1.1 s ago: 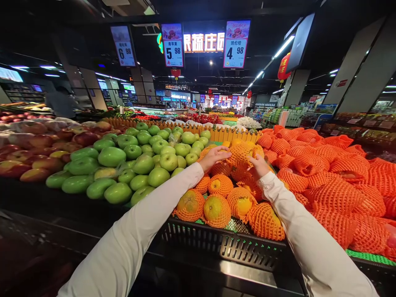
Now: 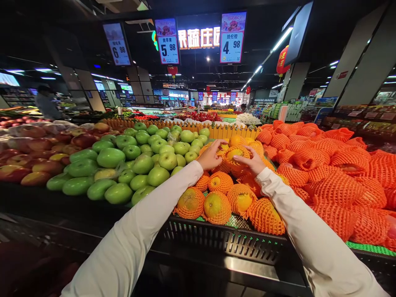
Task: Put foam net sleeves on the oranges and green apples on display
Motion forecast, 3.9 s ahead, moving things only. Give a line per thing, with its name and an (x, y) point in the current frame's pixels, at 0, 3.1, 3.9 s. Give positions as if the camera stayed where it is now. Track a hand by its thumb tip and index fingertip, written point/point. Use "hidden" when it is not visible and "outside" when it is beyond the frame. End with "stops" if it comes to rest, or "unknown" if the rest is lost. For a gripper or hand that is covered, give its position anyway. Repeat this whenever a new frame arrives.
right hand: (233, 157)/(241, 147) (233, 174)/(237, 174) (230, 161)/(240, 141)

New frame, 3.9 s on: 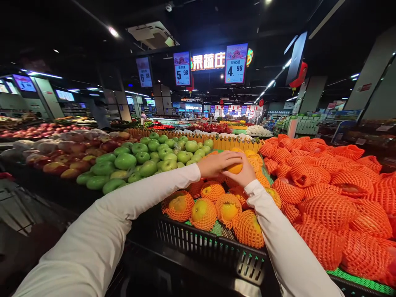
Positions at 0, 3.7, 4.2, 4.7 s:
orange: (234, 165) (233, 178) stops
bunch of orange foam nets: hidden (31, 221) (195, 125) (212, 166)
left hand: (226, 171)/(240, 164) (41, 201)/(42, 194) (203, 126)/(198, 122) (216, 160)/(215, 157)
right hand: (222, 171)/(234, 154) (225, 186)/(240, 173) (229, 192)/(229, 169) (229, 192)/(231, 170)

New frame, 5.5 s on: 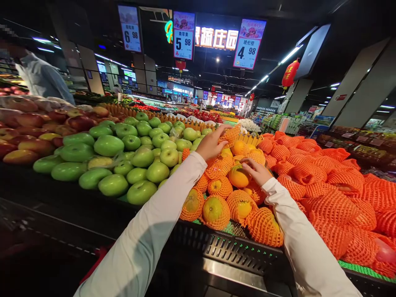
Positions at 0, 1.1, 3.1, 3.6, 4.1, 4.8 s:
orange foam net sleeve: (230, 135) (244, 149) hidden hidden (247, 159) (248, 150)
left hand: (224, 142)/(231, 132) (235, 147)/(228, 146) unknown
right hand: (240, 165)/(240, 164) (252, 155)/(254, 159) unknown

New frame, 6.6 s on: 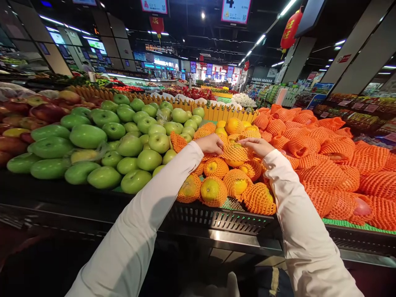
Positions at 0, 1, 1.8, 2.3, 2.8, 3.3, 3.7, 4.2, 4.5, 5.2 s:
orange: (234, 154) (238, 143) (248, 133) (239, 136) (233, 133) (226, 129) (228, 130) (201, 109) (196, 96) (214, 117)
orange foam net sleeve: (234, 153) (238, 143) (248, 131) (239, 134) (225, 117) (228, 129) (229, 133) (204, 110) (199, 97) (216, 117)
left hand: (222, 156)/(221, 153) (226, 140)/(224, 133) (236, 133)/(232, 125) (231, 130)/(230, 127) unknown
right hand: (239, 145)/(239, 144) (237, 138)/(243, 136) (250, 132)/(249, 128) (233, 143)/(250, 125) (248, 131)/(243, 124) (241, 135)/(243, 137) (242, 134)/(244, 136) (232, 156)/(236, 150) (232, 158)/(233, 149) (230, 159)/(231, 150)

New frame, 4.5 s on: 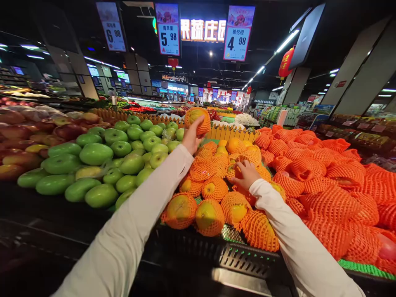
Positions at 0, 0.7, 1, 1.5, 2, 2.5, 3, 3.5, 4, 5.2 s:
orange: (197, 120) (216, 137) (214, 141) (211, 139) (211, 139) (211, 139) hidden hidden hidden hidden
orange foam net sleeve: (199, 122) (218, 137) (215, 141) (212, 140) (212, 140) (212, 140) hidden hidden hidden hidden
orange: (235, 146) (235, 146) (235, 146) (233, 135) (239, 139) (236, 146) (236, 146) hidden hidden hidden
orange: hidden (223, 144) (223, 144) (223, 144) (223, 144) (224, 145) (226, 124) (254, 155) (253, 151) (248, 169)
orange foam net sleeve: hidden hidden hidden hidden hidden hidden hidden hidden (211, 163) (219, 152)
left hand: (203, 116)/(206, 120) (220, 143)/(211, 135) (220, 137)/(211, 133) (236, 141)/(230, 130) (240, 146)/(237, 132) (227, 152)/(223, 148) (228, 134)/(226, 118) (250, 164)/(265, 142) (211, 165)/(206, 163) (213, 157)/(209, 153)

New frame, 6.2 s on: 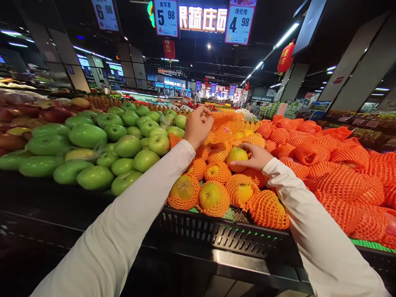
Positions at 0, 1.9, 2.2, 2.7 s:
orange foam net sleeve: (224, 126) (233, 142) (237, 152) (236, 155)
left hand: (211, 119)/(212, 118) (236, 130)/(231, 136) (230, 153)/(221, 152) (225, 156)/(222, 155)
right hand: (232, 162)/(236, 151) (243, 139)/(235, 144) (241, 137)/(247, 145) (239, 151)/(246, 153)

